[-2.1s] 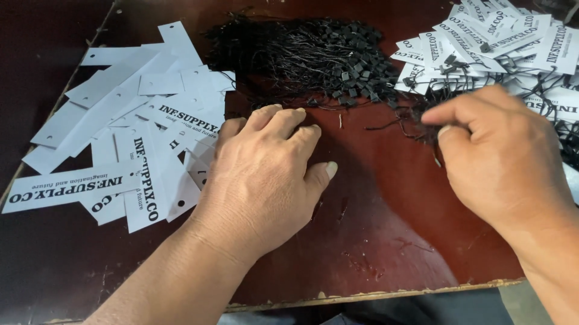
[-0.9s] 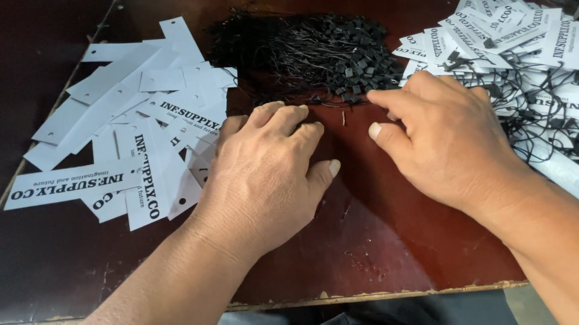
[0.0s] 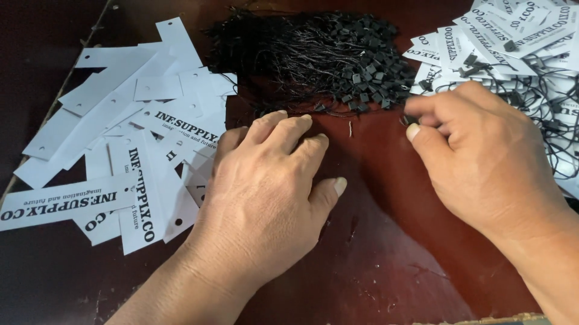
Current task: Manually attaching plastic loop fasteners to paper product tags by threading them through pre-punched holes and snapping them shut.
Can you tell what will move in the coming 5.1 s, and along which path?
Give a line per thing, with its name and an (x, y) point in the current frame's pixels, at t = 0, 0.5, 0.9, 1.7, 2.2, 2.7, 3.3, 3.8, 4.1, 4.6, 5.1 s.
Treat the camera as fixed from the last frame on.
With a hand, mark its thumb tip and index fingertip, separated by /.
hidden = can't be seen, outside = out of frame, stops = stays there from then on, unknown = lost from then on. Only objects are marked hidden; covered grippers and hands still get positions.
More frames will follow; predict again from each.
black string loop fastener: hidden hidden hidden hidden (394, 119) (394, 118) (441, 92) (479, 102) (429, 103) (431, 111) (451, 102)
left hand: (336, 181)/(318, 148) (338, 157)/(307, 160) (384, 115)/(396, 104) (288, 108)/(305, 105) (293, 113)/(309, 108) (327, 113)/(336, 113) (407, 110)/(410, 109) (406, 94)/(399, 101) (408, 106)/(400, 109) (412, 105)/(403, 117) (401, 93)/(396, 98)
right hand: (418, 126)/(409, 113) (434, 111)/(430, 121) (444, 110)/(429, 107) (398, 134)/(392, 115) (407, 130)/(425, 143) (418, 131)/(419, 137) (469, 98)/(465, 90) (566, 113)/(551, 99) (518, 126)/(507, 90) (444, 113)/(435, 118) (510, 104)/(500, 119)

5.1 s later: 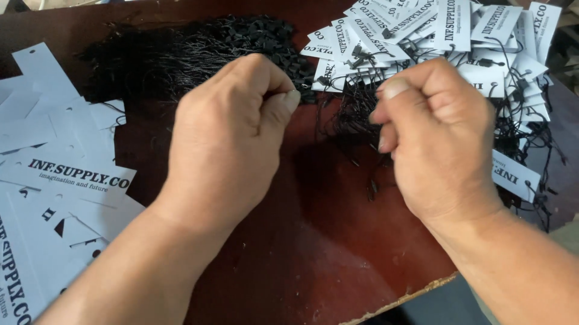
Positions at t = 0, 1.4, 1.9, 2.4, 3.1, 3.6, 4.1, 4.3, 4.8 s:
white paper tag: outside outside outside outside (238, 188) (282, 192) (175, 219) (274, 235) (279, 234)
black string loop fastener: (337, 97) (317, 128) (319, 144) (316, 146) (310, 168) (312, 140) (309, 153) (312, 146) (301, 150)
left hand: (287, 96)/(282, 103) (294, 117)/(274, 131) outside outside (204, 200)/(223, 175) (279, 147)/(274, 107) (192, 76)/(206, 82) (293, 143)/(312, 140) (281, 152)/(301, 168)
right hand: (389, 90)/(383, 106) (334, 132)/(330, 138) (332, 131)/(334, 145) (328, 135)/(331, 150) (316, 161)/(322, 158) (308, 134)/(312, 156) (318, 140)/(320, 149) (313, 143)/(318, 159) (304, 156)/(307, 167)

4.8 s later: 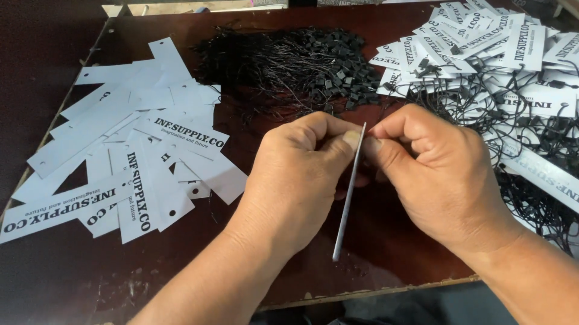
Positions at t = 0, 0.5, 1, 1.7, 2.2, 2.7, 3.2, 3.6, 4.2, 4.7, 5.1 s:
white paper tag: (350, 191) (362, 208) (413, 72) (558, 5) (514, 48) stops
black string loop fastener: (368, 137) (359, 136) (332, 119) (454, 95) hidden hidden hidden hidden hidden hidden hidden
black string loop fastener: hidden hidden hidden hidden hidden (340, 133) (344, 111) (387, 98) (370, 110) (358, 118) (341, 148)
left hand: (357, 131)/(370, 148) (347, 133)/(343, 156) (257, 111)/(266, 118) (298, 153)/(305, 162) (298, 162)/(307, 165) (302, 161)/(309, 166) (315, 133)/(328, 93) (314, 93)/(318, 104) (335, 99)/(340, 101) (327, 117)/(333, 112) (341, 124)/(345, 106)
right hand: (370, 142)/(371, 152) (368, 154)/(360, 137) (394, 122)/(378, 121) (527, 46)/(532, 37) (348, 145)/(340, 127) (341, 146)/(341, 127) (348, 114)/(359, 123) (444, 109)/(441, 94) (385, 116)/(382, 127) (406, 124)/(405, 111) (336, 157)/(334, 150)

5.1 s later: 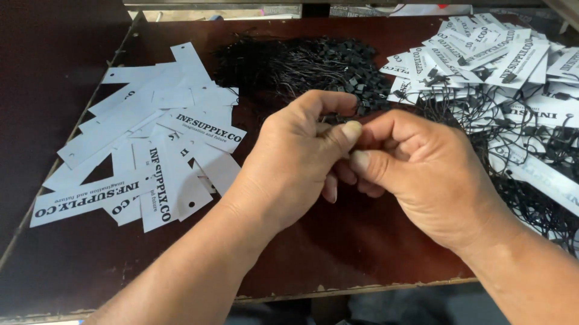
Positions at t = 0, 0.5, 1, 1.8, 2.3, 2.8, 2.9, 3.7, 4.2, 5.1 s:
white paper tag: (104, 135) (104, 135) (103, 134) (319, 168) (345, 186) (341, 159) (348, 148) (346, 156) (359, 194) (348, 185)
black string loop fastener: (355, 149) (356, 173) (351, 174) (361, 156) (371, 142) (368, 155) (357, 154) (366, 148) (372, 139) (353, 161)
left hand: (357, 126)/(359, 110) (245, 121)/(248, 112) (153, 110)/(128, 104) (337, 122)/(330, 152) (351, 162)/(375, 154) (312, 170)/(331, 141) (334, 143)/(332, 116) (353, 114)/(367, 114) (364, 132)/(382, 141) (317, 134)/(326, 92)
right hand: (350, 158)/(348, 150) (361, 156)/(363, 170) (356, 159)/(360, 173) (368, 149)/(371, 156) (372, 139)/(376, 147) (372, 148)/(367, 155) (356, 151)/(364, 163) (369, 143)/(374, 156) (376, 136)/(374, 150) (355, 165)/(360, 174)

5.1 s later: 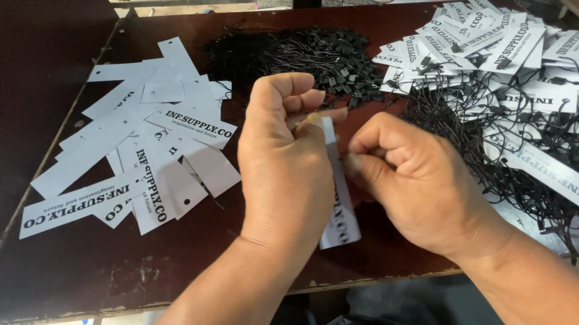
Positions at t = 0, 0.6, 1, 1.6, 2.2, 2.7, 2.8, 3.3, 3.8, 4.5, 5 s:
white paper tag: (337, 183) (346, 156) (342, 164) (339, 174) (341, 183) (409, 181) (399, 184) (377, 74) (418, 53) (508, 41) hidden
black string loop fastener: (345, 158) (357, 142) (355, 143) (360, 137) (359, 136) (350, 139) (350, 138) (324, 125) (336, 144) (467, 88) hidden
left hand: (306, 132)/(313, 88) (333, 132)/(341, 119) (337, 130)/(351, 121) (350, 139)/(360, 127) (343, 129)/(359, 149) (344, 133)/(342, 153) (341, 134)/(338, 153) (283, 118)/(292, 120) (274, 140)/(282, 152) (267, 138)/(280, 144) (290, 131)/(292, 137)
right hand: (347, 162)/(351, 171) (358, 144)/(361, 149) (355, 147)/(353, 154) (361, 141)/(362, 151) (364, 137)/(363, 149) (363, 152)/(353, 156) (355, 156)/(349, 153) (371, 130)/(365, 138) (406, 105)/(411, 121) (539, 44)/(522, 41) (349, 125)/(342, 113)

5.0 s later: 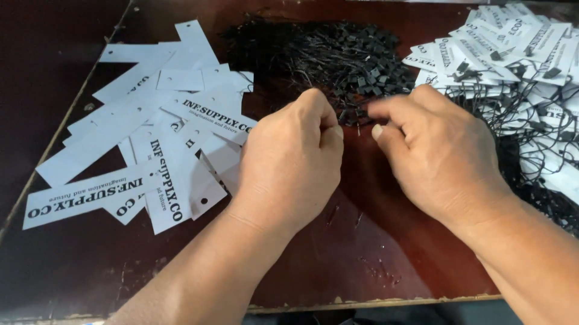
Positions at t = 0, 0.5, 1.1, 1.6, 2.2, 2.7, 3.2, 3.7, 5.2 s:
white paper tag: (87, 148) (87, 148) (87, 148) (87, 148) (87, 148) (87, 148) (87, 148) hidden (400, 194)
black string loop fastener: (364, 117) (371, 114) (394, 106) (387, 115) (396, 96) (385, 138) (372, 147) (371, 147) (381, 130)
left hand: (321, 132)/(323, 139) (352, 128)/(355, 110) (379, 115)/(371, 121) (377, 112)/(366, 127) (344, 99)/(350, 93) (390, 120)/(390, 67) (177, 88)/(143, 73) (185, 96)/(147, 85) (368, 125)/(377, 147)
right hand: (381, 130)/(373, 115) (387, 121)/(396, 133) (433, 101)/(421, 92) (402, 124)/(384, 119) (463, 98)/(445, 84) (379, 142)/(380, 139) (385, 126)/(386, 136) (384, 126)/(385, 135) (391, 126)/(388, 140)

